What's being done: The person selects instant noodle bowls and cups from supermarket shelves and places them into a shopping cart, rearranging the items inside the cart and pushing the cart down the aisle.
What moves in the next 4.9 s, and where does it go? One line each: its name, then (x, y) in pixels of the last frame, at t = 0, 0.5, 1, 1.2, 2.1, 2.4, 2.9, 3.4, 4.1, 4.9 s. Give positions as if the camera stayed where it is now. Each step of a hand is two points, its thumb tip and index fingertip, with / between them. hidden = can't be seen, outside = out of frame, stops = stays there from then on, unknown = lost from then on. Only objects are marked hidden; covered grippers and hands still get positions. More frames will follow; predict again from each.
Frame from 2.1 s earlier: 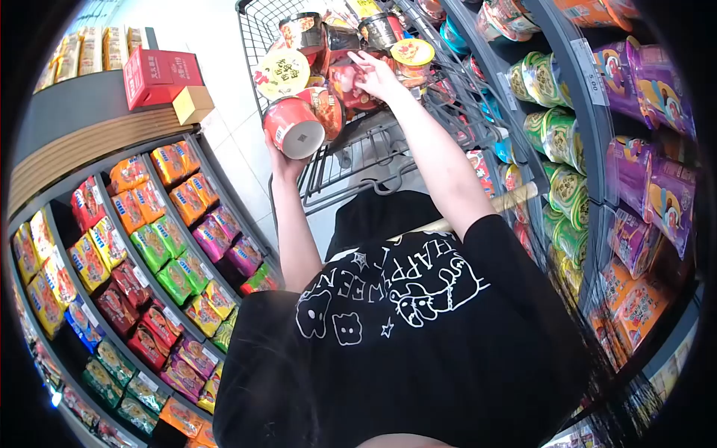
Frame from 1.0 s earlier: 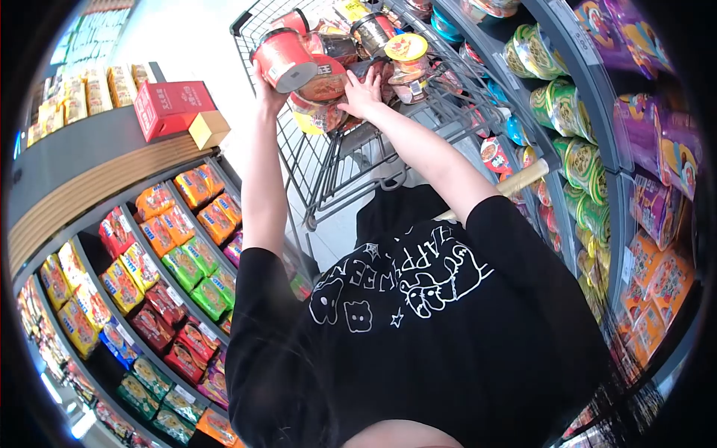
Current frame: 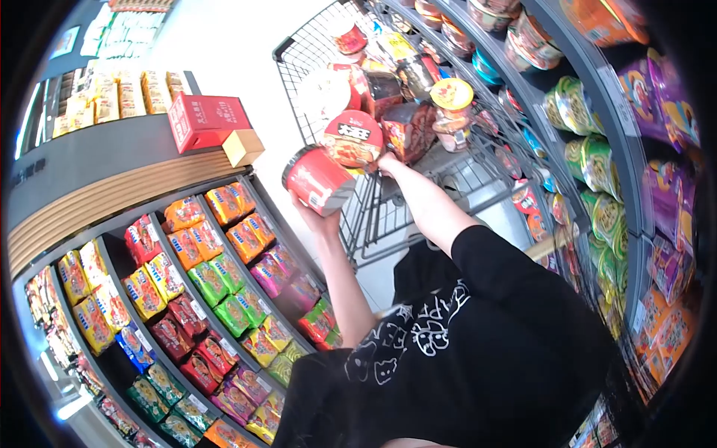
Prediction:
red noodle cup with black rim: (318, 180) (298, 183) (301, 163) (305, 156) (331, 132) hidden hidden hidden hidden hidden
red Da Tang Wang noodle bowl: (353, 140) (342, 134) (314, 122) (302, 116) (318, 55) (339, 145) hidden hidden hidden hidden
left hand: (288, 192)/(307, 175) (268, 197)/(290, 176) (276, 168)/(295, 156) (286, 155)/(279, 157) (336, 150)/(311, 145) (341, 122)/(341, 106) (315, 143)/(351, 116) (374, 144)/(399, 121) (389, 148)/(398, 128) (402, 165)/(387, 155)
right hand: (371, 164)/(375, 156) (372, 158)/(371, 154) (357, 159)/(361, 150) (344, 143)/(355, 143) (398, 70)/(400, 80) (405, 103)/(411, 114) (400, 184)/(465, 97) unknown

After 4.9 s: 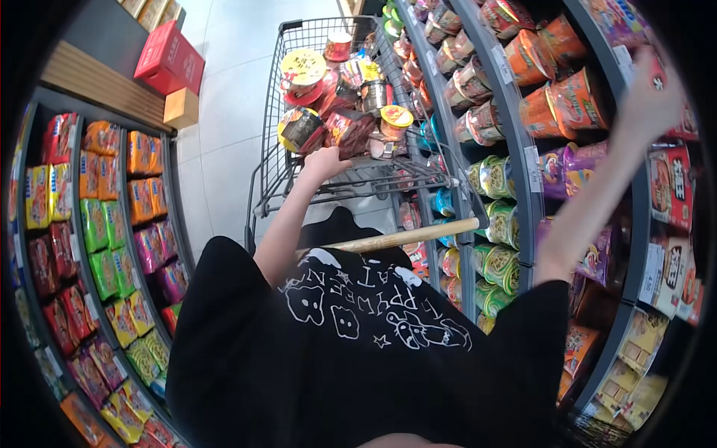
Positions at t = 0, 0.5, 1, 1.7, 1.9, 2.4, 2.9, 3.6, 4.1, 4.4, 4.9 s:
wire shopping cart: (345, 137) (345, 137) (342, 121) stops
red Da Tang Wang noodle bowl: (305, 92) (305, 92) (305, 92) (305, 92) (305, 92) (301, 82) (304, 75) (374, 102) (430, 129) hidden hidden
pale yellow noodle bowl with black lettering: (303, 68) (303, 68) (303, 68) (323, 67) (362, 74) (377, 109) stops
left hand: (350, 163)/(336, 153) (294, 159)/(288, 161) (285, 97)/(281, 102) (311, 70)/(306, 69) (343, 68)/(343, 67) (297, 86)/(301, 97) (297, 69)/(299, 73) (351, 86)/(353, 67) (333, 115)/(365, 103) (376, 183)/(371, 162) (358, 180)/(350, 157)

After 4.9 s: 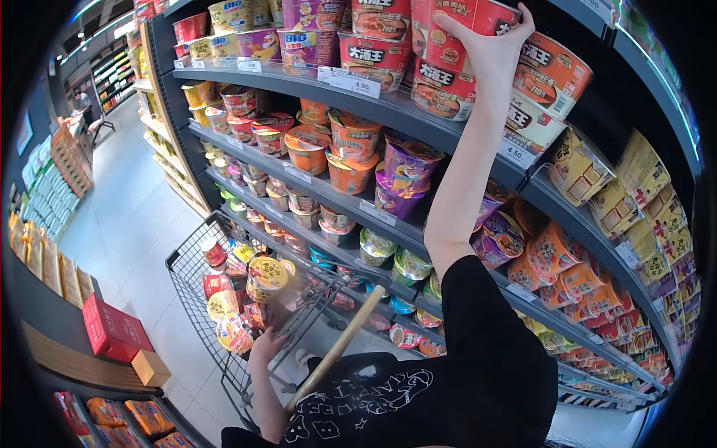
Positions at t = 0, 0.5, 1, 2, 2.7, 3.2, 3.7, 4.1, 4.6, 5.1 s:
wire shopping cart: (258, 305) (258, 305) (258, 305) (251, 307) (248, 293) (241, 284) (221, 268) (217, 262) (196, 255) (140, 203)
red Da Tang Wang noodle bowl: (470, 34) (450, 23) hidden hidden (428, 29) stops
pale yellow BIG noodle bowl: (223, 306) (223, 306) (223, 306) (223, 306) (219, 305) (216, 299) (212, 291) (204, 284) (179, 260) (159, 247)
left hand: (286, 338)/(271, 328) (284, 339)/(271, 330) (287, 336)/(273, 332) (229, 347)/(234, 353) (220, 310)/(218, 311) (217, 309)/(219, 312) (212, 302)/(213, 302) (201, 295)/(203, 297) (177, 273)/(180, 275) (157, 268)/(160, 270)
right hand: (445, 14)/(525, 1) (458, 12)/(494, 1) (332, 105)/(334, 90) (278, 345)/(274, 337) (287, 350)/(279, 343) (289, 354)/(276, 341) (267, 335)/(256, 324) (266, 334)/(258, 323) (244, 317)/(242, 308) (202, 275)/(198, 239)

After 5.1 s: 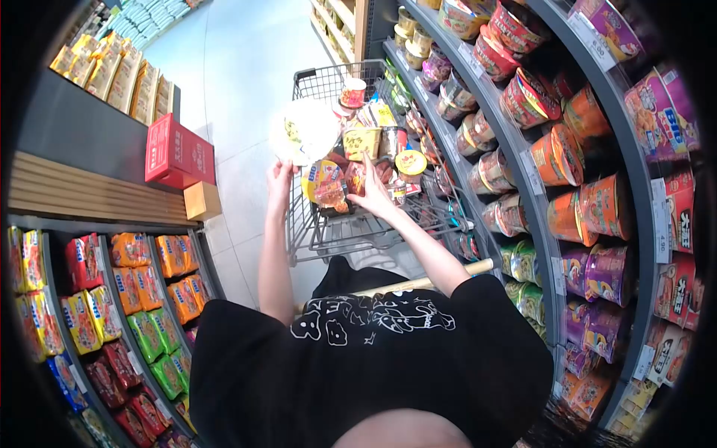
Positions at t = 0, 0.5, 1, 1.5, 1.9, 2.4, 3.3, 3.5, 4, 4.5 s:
wire shopping cart: (361, 174) (361, 174) (361, 174) (361, 174) (361, 174) (361, 174) (301, 106) (299, 107) (299, 107) (293, 108)
pale yellow BIG noodle bowl: (305, 132) (325, 123) (320, 126) (317, 137) (313, 135) (356, 43) hidden hidden hidden hidden
left hand: (289, 159)/(293, 163) (304, 139)/(305, 147) (299, 142)/(301, 145) (298, 154)/(300, 158) (292, 152)/(296, 163) (364, 189)/(367, 179) (353, 149)/(352, 145) stops
right hand: (351, 195)/(370, 152) (331, 152)/(349, 110) (322, 153)/(335, 120) (321, 161)/(332, 130) (317, 158)/(330, 130) (351, 68)/(380, 47) unknown

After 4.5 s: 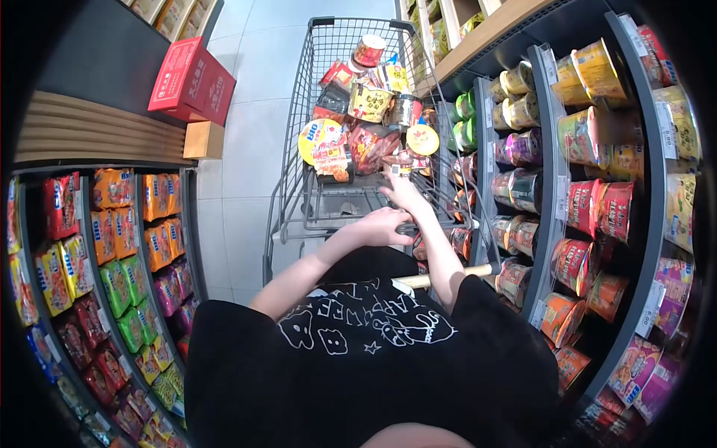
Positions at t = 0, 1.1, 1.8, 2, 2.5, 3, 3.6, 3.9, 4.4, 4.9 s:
red noodle cup with black rim: hidden (330, 169) (308, 119) (309, 112) (327, 73) (357, 78) stops
yellow and orange BIG noodle bowl: (323, 142) (323, 142) (323, 142) (323, 142) (323, 142) (323, 142) (327, 134) (337, 138) (425, 150) (450, 165)
left hand: (409, 243)/(411, 221) (353, 154)/(312, 139) (318, 115)/(308, 123) (310, 112)/(322, 114) (350, 80)/(351, 78) (322, 142)/(323, 143) (311, 141)/(311, 144) (326, 128)/(325, 135) (404, 157)/(398, 165) (315, 172)/(315, 176)
right hand: (381, 190)/(385, 174) (373, 201)/(381, 189) (375, 198)/(382, 187) (373, 198)/(380, 187) (374, 199)/(380, 187) (371, 197)/(377, 183) (372, 197)/(378, 183) (372, 194)/(378, 178) (441, 148)/(426, 137) (473, 174)/(467, 173)

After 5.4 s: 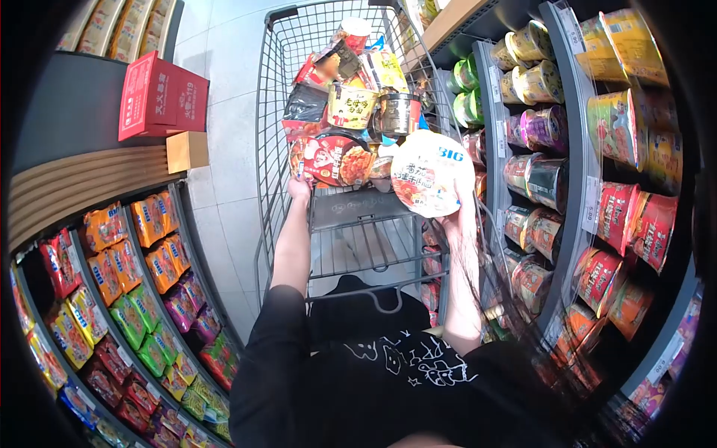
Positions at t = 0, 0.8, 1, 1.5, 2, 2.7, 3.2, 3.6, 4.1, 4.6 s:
yellow and orange BIG noodle bowl: (431, 174) (401, 178) (402, 185) hidden hidden (373, 311) stops
purple BIG noodle bowl: hidden (309, 184) (321, 204) (342, 225) (379, 226) (511, 388) hidden hidden hidden hidden
left hand: (302, 173)/(304, 178) (305, 180)/(302, 190) (302, 216)/(299, 233) (292, 229)/(295, 237) (321, 279)/(315, 229) (352, 361)/(353, 343) (349, 355)/(350, 339) (345, 349)/(343, 333) (343, 348)/(339, 329) (340, 340)/(337, 317)
right hand: (461, 184)/(455, 175) (415, 174)/(436, 155) (419, 159)/(435, 142) (393, 211)/(374, 186) (428, 236)/(411, 211) (531, 406)/(533, 363) unknown

